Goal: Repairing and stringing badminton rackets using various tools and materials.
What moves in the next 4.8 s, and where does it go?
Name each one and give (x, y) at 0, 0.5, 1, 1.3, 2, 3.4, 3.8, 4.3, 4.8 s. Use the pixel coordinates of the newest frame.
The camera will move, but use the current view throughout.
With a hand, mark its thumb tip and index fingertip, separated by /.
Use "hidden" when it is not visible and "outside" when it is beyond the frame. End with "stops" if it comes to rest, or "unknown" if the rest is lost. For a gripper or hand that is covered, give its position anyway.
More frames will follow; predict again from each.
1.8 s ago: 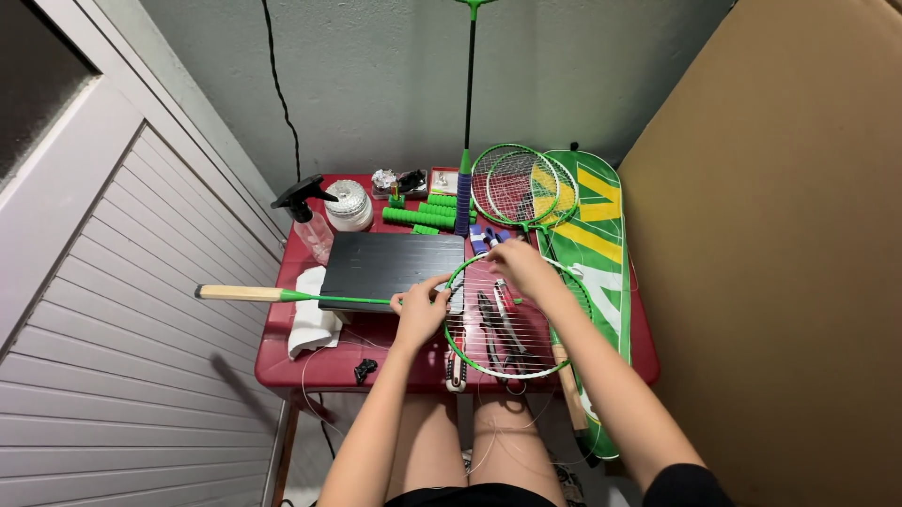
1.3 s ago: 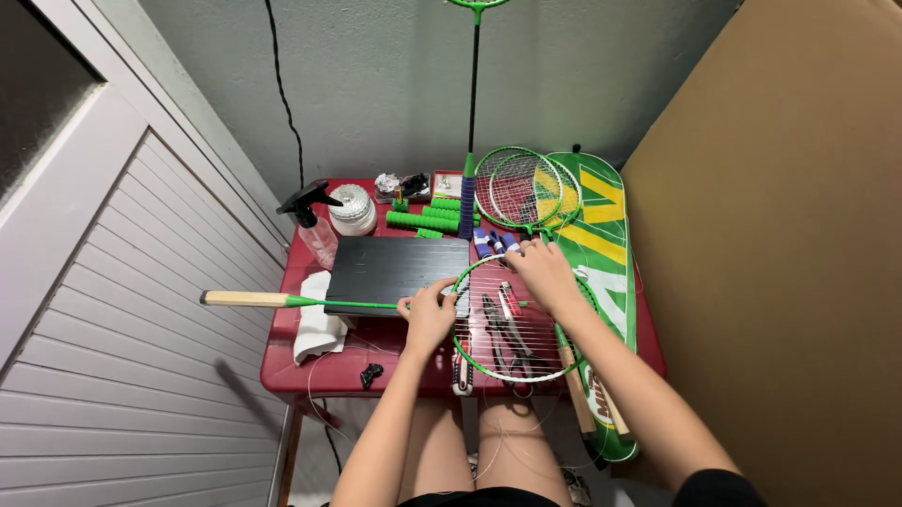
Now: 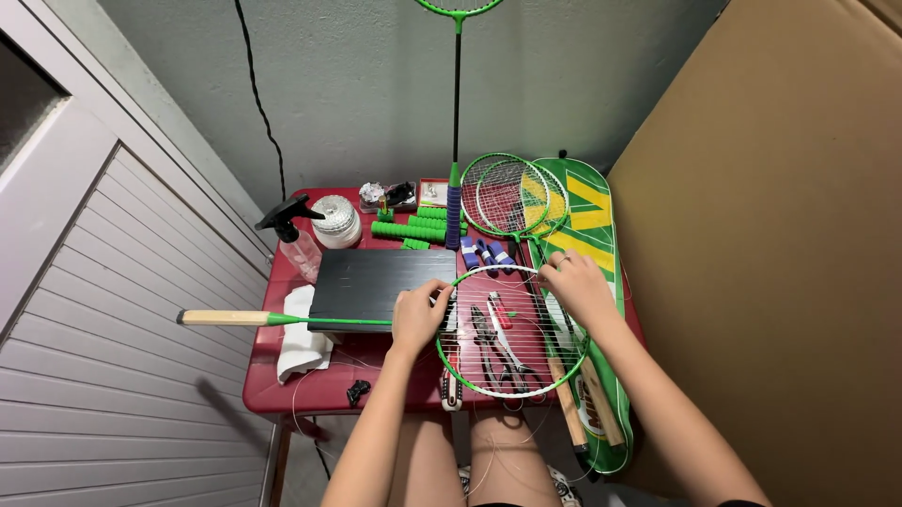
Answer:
thin white racket string: (543, 270) (506, 274) (520, 264) (527, 261) (610, 212) (640, 232) stops
left hand: (451, 289)/(447, 291) (448, 289)/(444, 293) (449, 290)/(444, 293) (447, 289)/(443, 292) (448, 293)/(439, 309) (382, 337)/(378, 340) (384, 337)/(396, 335) (472, 383)/(460, 369) (515, 394)/(501, 377)
right hand: (542, 284)/(546, 278) (506, 281)/(506, 281) (521, 262)/(522, 262) (534, 257)/(526, 262) (581, 219)/(576, 232) (586, 298)/(575, 285) (588, 293)/(574, 281) (590, 320)/(595, 301) (552, 361)/(542, 356)

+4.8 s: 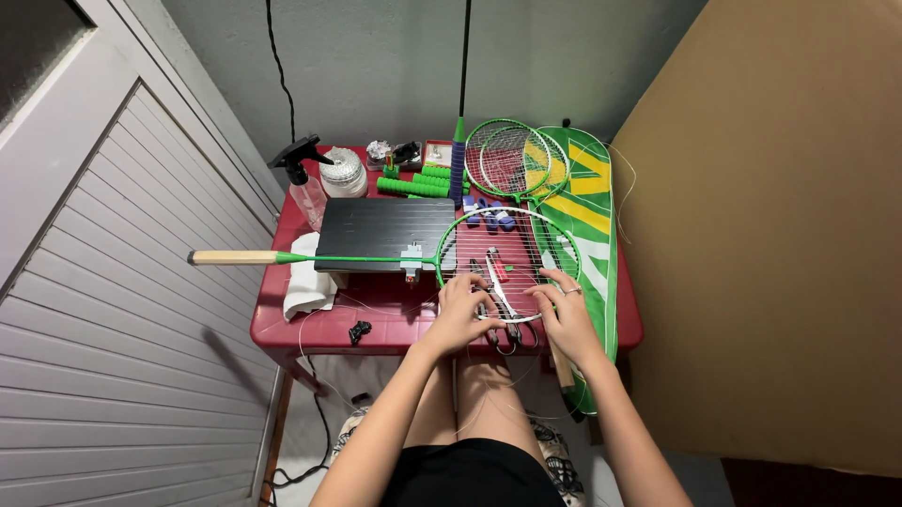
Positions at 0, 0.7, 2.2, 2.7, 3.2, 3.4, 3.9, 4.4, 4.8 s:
left hand: (502, 329)/(490, 314) (502, 329)/(491, 296) (502, 322)/(484, 303) (498, 305)/(489, 296) (485, 280)/(486, 294) (484, 286)/(483, 285) (481, 269)/(482, 289) (482, 270)/(481, 287) (482, 270)/(479, 278)
right hand: (537, 298)/(529, 294) (522, 290)/(522, 302) (518, 288)/(514, 291) (524, 280)/(522, 295) (522, 284)/(518, 288) (523, 275)/(521, 287) (522, 272)/(520, 291) (519, 276)/(516, 280) (526, 270)/(525, 282)

